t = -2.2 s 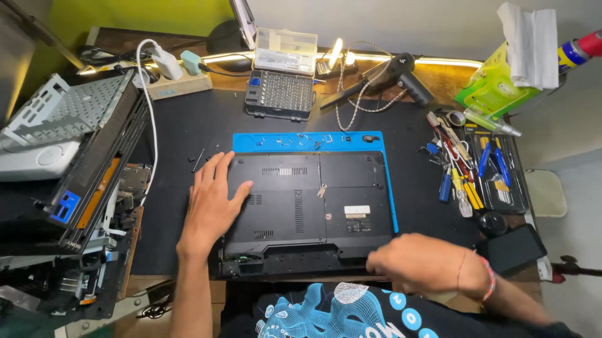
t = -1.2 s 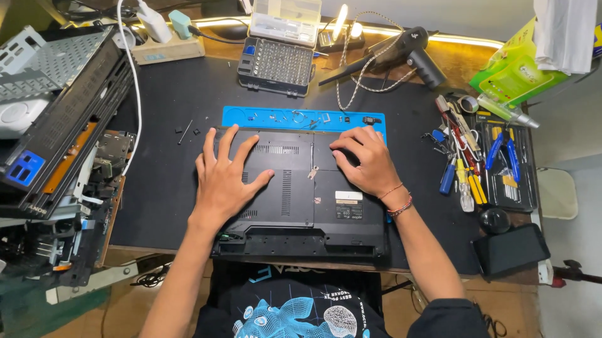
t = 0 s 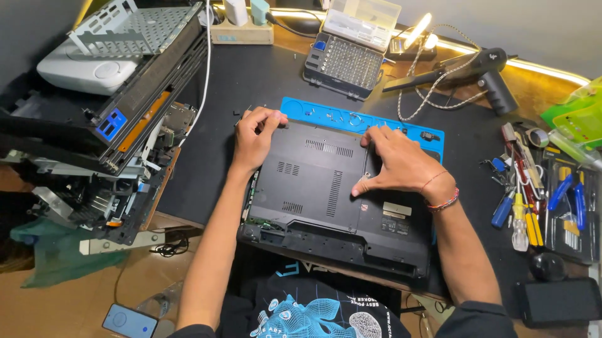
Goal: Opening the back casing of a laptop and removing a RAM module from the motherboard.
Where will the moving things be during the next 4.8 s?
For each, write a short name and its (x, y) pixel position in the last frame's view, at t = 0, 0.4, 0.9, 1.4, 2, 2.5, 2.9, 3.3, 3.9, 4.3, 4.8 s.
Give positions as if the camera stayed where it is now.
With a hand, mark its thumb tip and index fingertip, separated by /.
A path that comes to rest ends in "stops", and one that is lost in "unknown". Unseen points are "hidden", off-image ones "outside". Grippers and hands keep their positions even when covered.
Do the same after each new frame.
black Axioo laptop: (339, 197) (339, 197) (339, 197) (339, 195) (340, 195) (348, 181) (382, 126) (382, 123) (379, 124) (377, 125) (372, 131)
laptop back cover panel with fan: (310, 171) (310, 171) (310, 171) (312, 175) (312, 172) (318, 166) (336, 120) (336, 127) (329, 132) (329, 132) (326, 138)
left hand: (281, 113)/(286, 122) (280, 116)/(287, 124) (278, 118)/(286, 127) (279, 134)/(270, 119) (295, 142)/(265, 131) (292, 121)/(266, 106) (294, 75)/(263, 36) (290, 97)/(262, 53) (258, 90)/(267, 85) (274, 98)/(271, 84) (292, 137)/(265, 99)
right hand: (348, 199)/(365, 147) (347, 199)/(365, 149) (347, 195)/(368, 155) (395, 175)/(420, 142) (411, 191)/(447, 160) (427, 192)/(468, 148) (472, 154)/(555, 101) (461, 153)/(543, 108) (523, 164)/(486, 126) (425, 170)/(444, 145) (432, 174)/(449, 157)

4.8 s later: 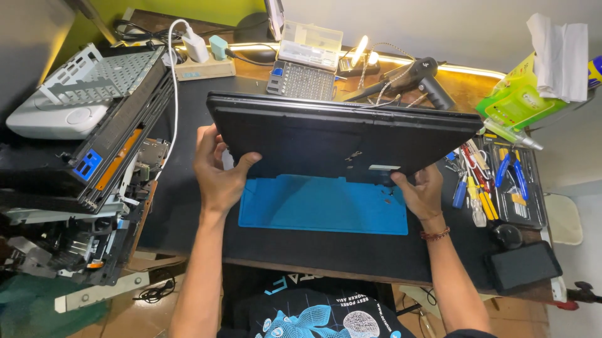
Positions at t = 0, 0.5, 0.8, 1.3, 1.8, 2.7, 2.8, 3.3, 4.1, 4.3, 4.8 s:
black Axioo laptop: (335, 138) (327, 174) (318, 182) (322, 176) (328, 176) (329, 176) (327, 176) (327, 176) (322, 175) (309, 129) (297, 172)
laptop back cover panel with fan: (296, 150) hidden hidden hidden hidden hidden hidden hidden hidden (272, 142) (267, 163)
left hand: (263, 151)/(234, 120) (248, 170)/(222, 158) (236, 171)/(226, 174) (253, 177)/(238, 180) (251, 178)/(240, 181) (256, 181)/(247, 177) (254, 182)/(246, 178) (253, 182)/(248, 177) (220, 159)/(200, 151) (219, 153)/(167, 112) (233, 160)/(212, 134)
right hand: (392, 167)/(403, 150) (403, 173)/(400, 168) (398, 162)/(397, 163) (400, 157)/(401, 160) (395, 164)/(397, 157) (395, 165)/(397, 158) (395, 165)/(396, 159) (393, 167)/(396, 159) (437, 164)/(421, 146) (399, 170)/(409, 138) (360, 183)/(375, 162)

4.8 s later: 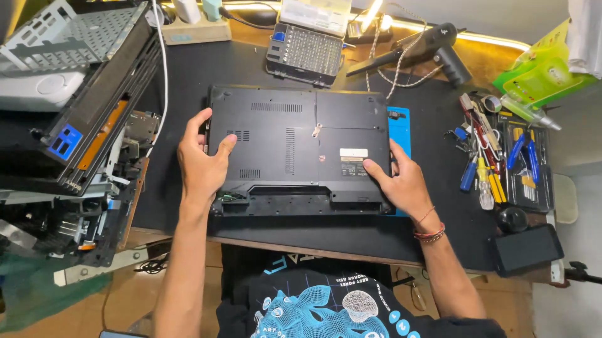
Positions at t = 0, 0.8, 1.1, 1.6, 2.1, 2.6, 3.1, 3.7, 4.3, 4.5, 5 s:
black Axioo laptop: (301, 150) (304, 155) (308, 154) (314, 160) stops
laptop back cover panel with fan: (268, 140) (273, 143) (277, 143) (281, 144) (281, 144) (281, 146) (284, 143) (306, 113) (319, 84) (323, 84) (404, 77)
left hand: (231, 137)/(207, 108) (240, 139)/(224, 113) (247, 138)/(231, 116) (244, 134)/(222, 115) (286, 126)/(271, 96) (300, 109)/(281, 99) (297, 99)/(281, 106) (308, 62)/(302, 56) (276, 95)/(275, 81) (279, 95)/(273, 80) (354, 90)/(358, 65)
right hand: (368, 163)/(384, 141) (369, 172)/(394, 141) (372, 175)/(397, 144) (383, 158)/(392, 137) (315, 173)/(316, 101) (307, 153)/(307, 100) (320, 125)/(317, 100) (360, 80)/(350, 69) (380, 68)/(373, 52) (385, 65)/(378, 56) (467, 82)/(470, 78)

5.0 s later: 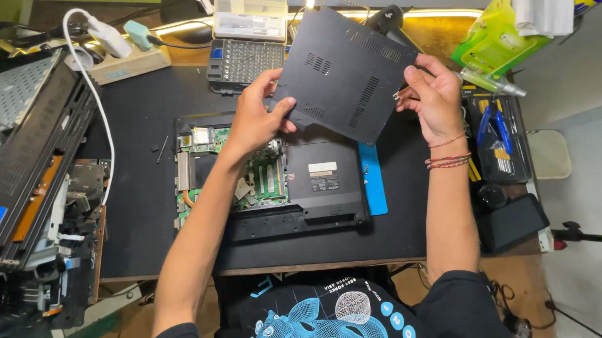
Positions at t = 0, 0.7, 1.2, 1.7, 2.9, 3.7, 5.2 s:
laptop back cover panel with fan: (343, 75) (384, 75) (381, 88) (371, 98) (369, 134) (368, 129) (378, 88)
left hand: (291, 100)/(289, 73) (322, 81)/(322, 77) (319, 83)/(322, 81) (311, 84)/(312, 83) (326, 96)/(332, 106) (318, 95)/(323, 107) (311, 81)/(305, 84)
right hand: (407, 70)/(412, 63) (443, 95)/(443, 98) (437, 112)/(438, 107) (429, 116)/(425, 113) (437, 107)/(423, 98) (419, 118)/(412, 105) (415, 118)/(424, 107)

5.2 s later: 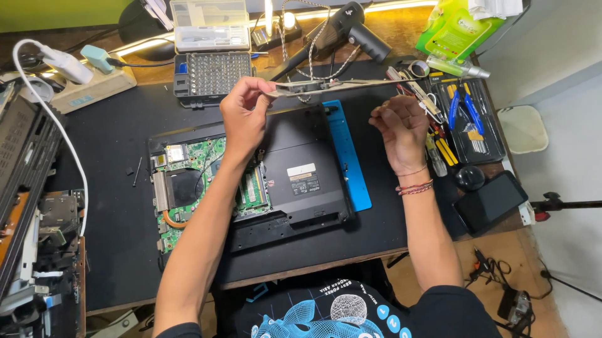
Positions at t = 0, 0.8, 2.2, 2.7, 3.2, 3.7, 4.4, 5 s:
laptop back cover panel with fan: (343, 85) (345, 91) (341, 91) (336, 72) (332, 74) (330, 74) (333, 71) (341, 112)
left hand: (274, 86)/(270, 90) (286, 99)/(281, 90) (277, 96)/(280, 88) (271, 91)/(275, 81) (270, 92)/(274, 82) (269, 91)/(272, 82) (272, 112)/(277, 76) (284, 94)/(278, 94)
right hand: (384, 111)/(391, 99) (417, 106)/(414, 92) (409, 98)/(402, 93) (367, 111)/(369, 105) (370, 113)/(365, 126) (371, 112)/(366, 123) (376, 109)/(371, 118) (386, 105)/(384, 85)

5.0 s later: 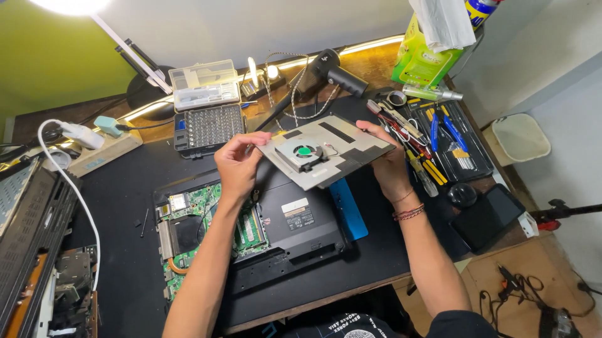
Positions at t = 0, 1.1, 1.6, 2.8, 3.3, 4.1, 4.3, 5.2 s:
laptop back cover panel with fan: (325, 150) (434, 111) (452, 121) (345, 128) (325, 129) (319, 129) (318, 129) (314, 140)
left hand: (271, 141)/(265, 141) (298, 172)/(306, 169) (300, 174)/(306, 171) (305, 173)/(293, 144) (297, 162)/(283, 153) (293, 161)/(278, 156) (292, 160)/(277, 156) (290, 161)/(285, 160)
right hand: (365, 139)/(362, 122) (476, 129)/(497, 115) (500, 138)/(518, 126) (396, 129)/(407, 112) (371, 140)/(389, 112) (363, 145)/(381, 113) (362, 145)/(380, 113) (362, 143)/(362, 126)

